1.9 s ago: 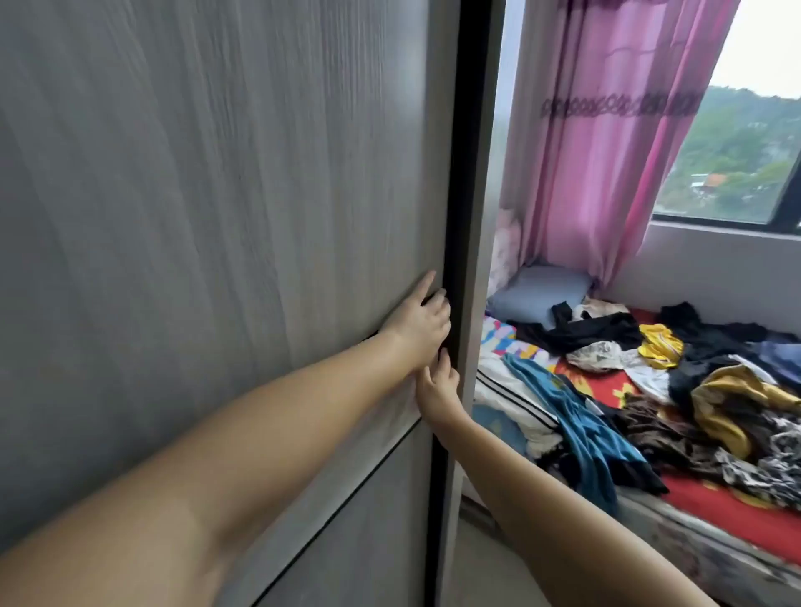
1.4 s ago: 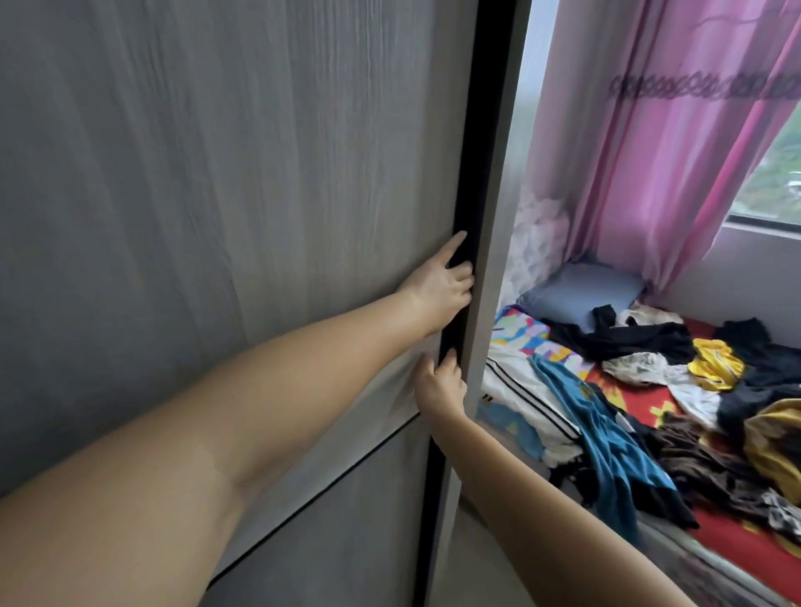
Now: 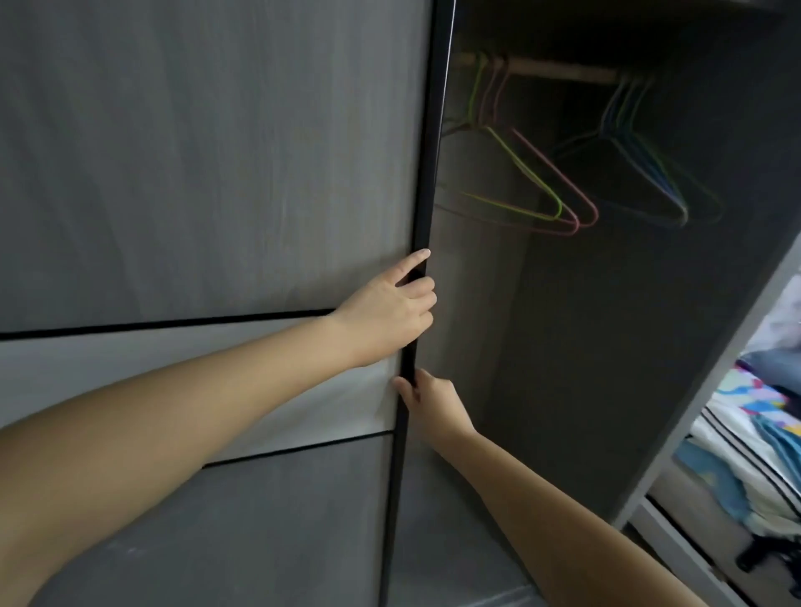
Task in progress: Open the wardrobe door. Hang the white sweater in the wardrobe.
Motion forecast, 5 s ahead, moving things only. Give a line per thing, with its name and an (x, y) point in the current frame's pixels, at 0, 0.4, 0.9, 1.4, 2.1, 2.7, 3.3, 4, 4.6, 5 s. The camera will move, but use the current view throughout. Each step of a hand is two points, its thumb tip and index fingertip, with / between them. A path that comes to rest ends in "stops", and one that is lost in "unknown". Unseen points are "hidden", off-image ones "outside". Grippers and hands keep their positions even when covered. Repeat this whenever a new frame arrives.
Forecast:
gray sliding wardrobe door: (213, 294) (34, 361) outside outside (222, 445) hidden hidden hidden hidden hidden
left hand: (388, 317)/(392, 314) (300, 348)/(303, 324) (217, 366)/(219, 328) (229, 362)/(220, 333) (548, 427)/(541, 413) outside unknown
right hand: (395, 375)/(409, 394) (310, 389)/(326, 374) (246, 399)/(267, 363) (242, 406)/(261, 363) (563, 440)/(582, 413) outside unknown

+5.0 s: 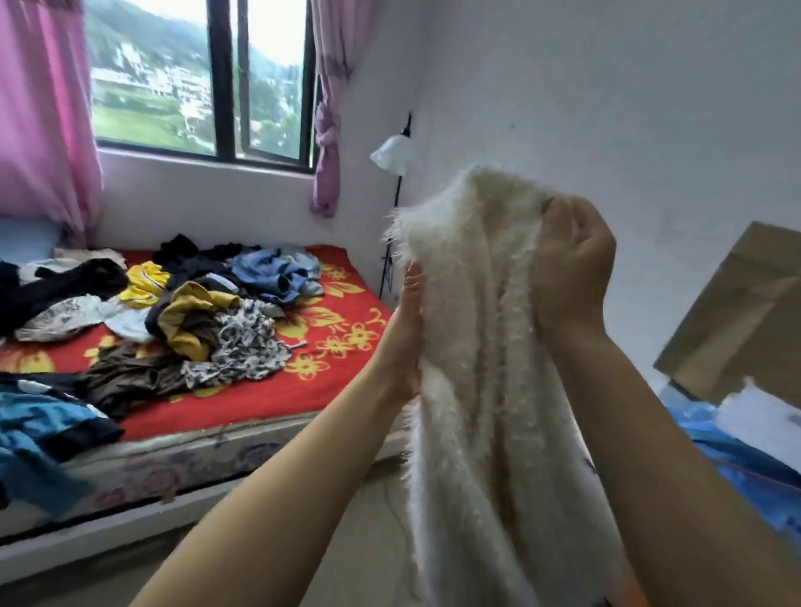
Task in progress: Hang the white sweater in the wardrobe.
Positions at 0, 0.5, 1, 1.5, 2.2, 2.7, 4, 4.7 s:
left hand: (426, 256)/(462, 277) outside unknown
right hand: (560, 199)/(534, 208) outside unknown

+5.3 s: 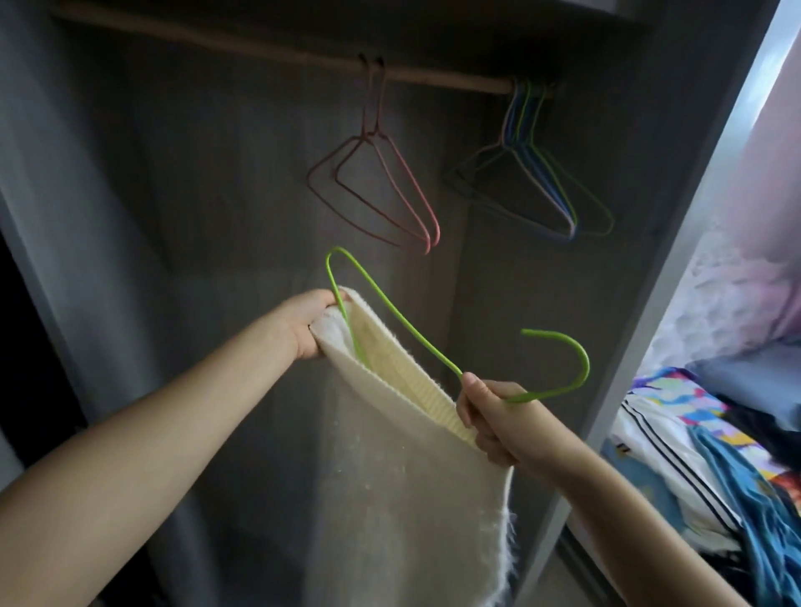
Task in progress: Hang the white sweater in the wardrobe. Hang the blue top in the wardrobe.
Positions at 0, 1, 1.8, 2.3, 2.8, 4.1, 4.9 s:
fuzzy white sweater: (407, 482) (436, 456) (284, 357) (193, 275) (173, 297) (193, 438) (193, 438)
lime green hanger: (438, 363) (442, 308) (252, 213) (116, 39) (96, 82) hidden hidden
left hand: (347, 302)/(353, 315) (388, 341)/(378, 343) (263, 307)/(280, 301) (146, 123)/(154, 129) (98, 164)/(96, 166) (429, 475)/(428, 455) unknown
right hand: (463, 370)/(470, 420) (419, 334)/(420, 330) (247, 234)/(245, 244) (114, 95)/(106, 88) (83, 126)/(93, 102) (470, 516)/(493, 502) unknown

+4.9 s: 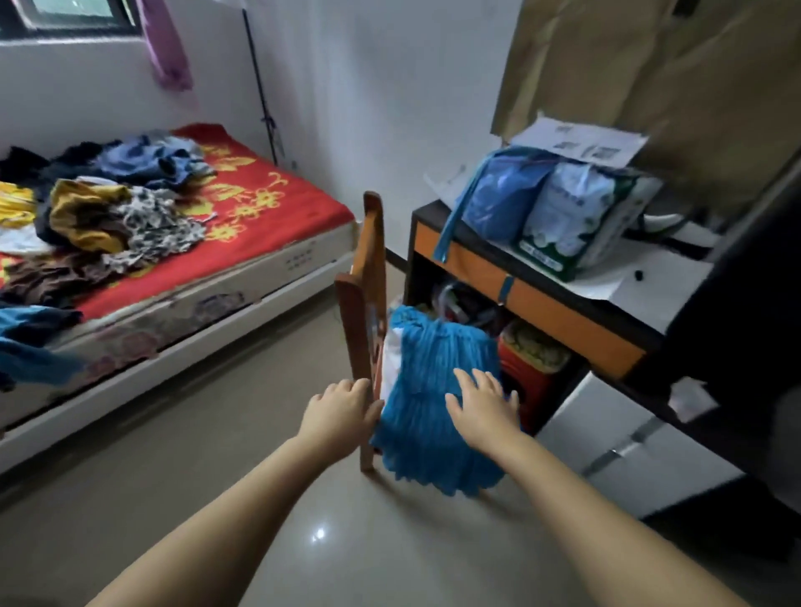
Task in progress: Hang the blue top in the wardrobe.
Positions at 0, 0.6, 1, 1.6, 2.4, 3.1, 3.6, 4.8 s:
blue pleated top: (432, 400) (432, 400) (432, 400) (447, 394) (491, 322) (464, 337) (244, 563) outside
left hand: (384, 395)/(369, 383) (453, 347)/(440, 346) (438, 352)/(426, 352) (408, 356)/(413, 364) (473, 299)/(483, 310) (445, 280)/(448, 276) (128, 527)/(135, 503) outside
right hand: (450, 390)/(458, 365) (508, 364)/(513, 358) (483, 357)/(489, 353) (486, 358)/(489, 367) (543, 231)/(523, 237) (531, 298)/(515, 309) (288, 483)/(261, 499) outside

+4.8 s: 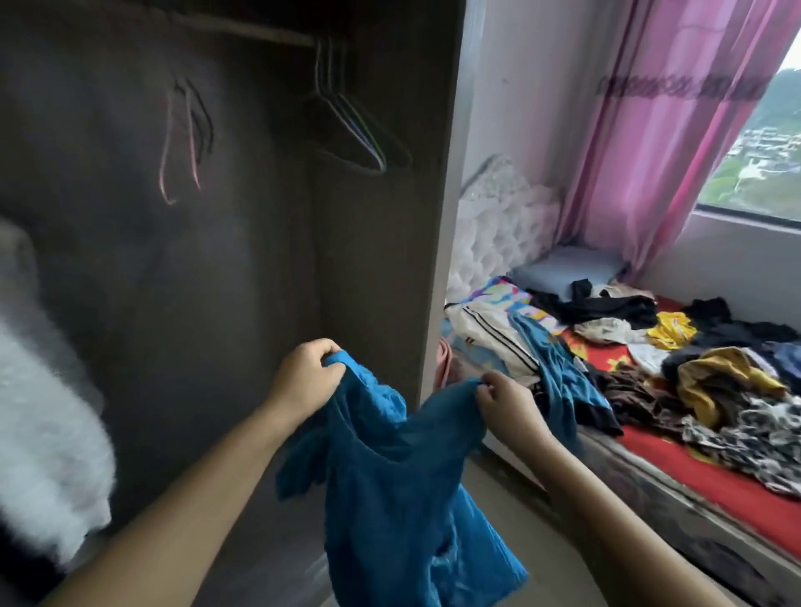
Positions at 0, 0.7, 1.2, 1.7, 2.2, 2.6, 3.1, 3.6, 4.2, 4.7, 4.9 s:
blue pleated top: (394, 488) (268, 330) (171, 303) (150, 325) (192, 393) (231, 436) (298, 442) (229, 364) (17, 245) (20, 284) (14, 284)
pink hanger: (173, 144) (173, 144) (171, 156) (176, 146) (186, 198) (277, 336) (314, 332) (210, 266) outside outside outside
left hand: (332, 368)/(347, 370) (234, 256)/(235, 259) (153, 232)/(170, 233) (120, 240)/(136, 239) (139, 259)/(141, 263) (83, 304)/(71, 306) (170, 320)/(179, 321) (251, 251)/(255, 279) outside outside outside
right hand: (480, 388)/(477, 398) (312, 239)/(303, 243) (136, 119)/(145, 119) (176, 133)/(169, 122) (259, 177)/(242, 203) (283, 290)/(277, 319) (285, 297)/(281, 311) (159, 215)/(136, 199) outside outside outside

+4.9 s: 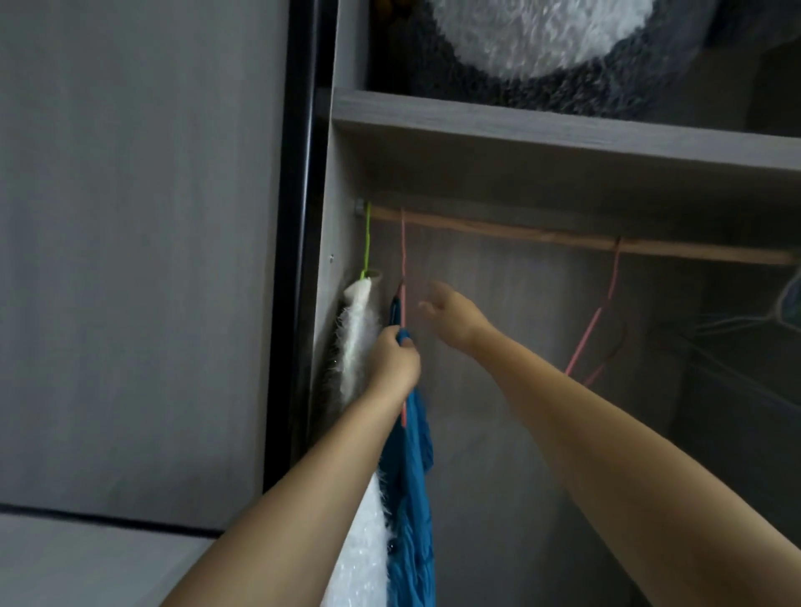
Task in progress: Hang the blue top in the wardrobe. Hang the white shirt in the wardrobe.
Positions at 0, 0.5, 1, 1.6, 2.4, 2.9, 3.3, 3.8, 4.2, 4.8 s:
blue pleated top: (411, 488) (446, 492) (446, 492) hidden hidden hidden hidden hidden hidden hidden
pink hanger: (403, 319) (418, 333) hidden hidden hidden hidden hidden hidden hidden hidden
left hand: (404, 337)/(406, 328) (651, 498)/(650, 458) outside unknown
right hand: (423, 303)/(432, 282) (735, 485)/(729, 430) outside unknown

